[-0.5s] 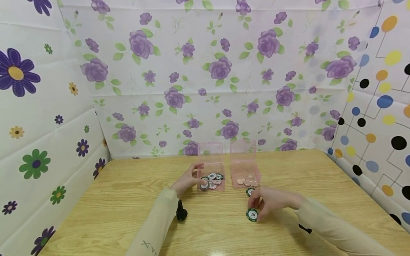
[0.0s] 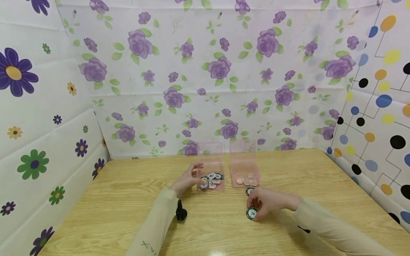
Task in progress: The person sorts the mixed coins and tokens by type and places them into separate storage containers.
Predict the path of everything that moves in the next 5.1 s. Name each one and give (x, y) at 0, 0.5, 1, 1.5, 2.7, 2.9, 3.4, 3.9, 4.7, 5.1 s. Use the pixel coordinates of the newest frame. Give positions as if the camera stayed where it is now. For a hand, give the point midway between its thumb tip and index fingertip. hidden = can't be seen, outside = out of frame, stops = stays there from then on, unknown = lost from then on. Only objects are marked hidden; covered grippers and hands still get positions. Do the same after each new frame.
green and white poker chip: (252, 213) (250, 208) (244, 195) (237, 184) (215, 167) (213, 184) stops
right hand: (249, 209) (246, 205) (241, 193) (234, 182) (212, 168) (211, 166) (216, 162) (226, 166) (245, 183) (250, 189)

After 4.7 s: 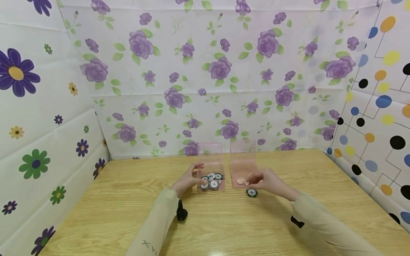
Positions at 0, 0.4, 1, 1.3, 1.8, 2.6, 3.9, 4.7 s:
green and white poker chip: (252, 192) (252, 192) (252, 192) (251, 193) (251, 195) (251, 198) (242, 186) (223, 171)
right hand: (245, 183) (250, 189) (251, 191) (250, 192) (248, 194) (249, 198) (240, 186) (221, 172)

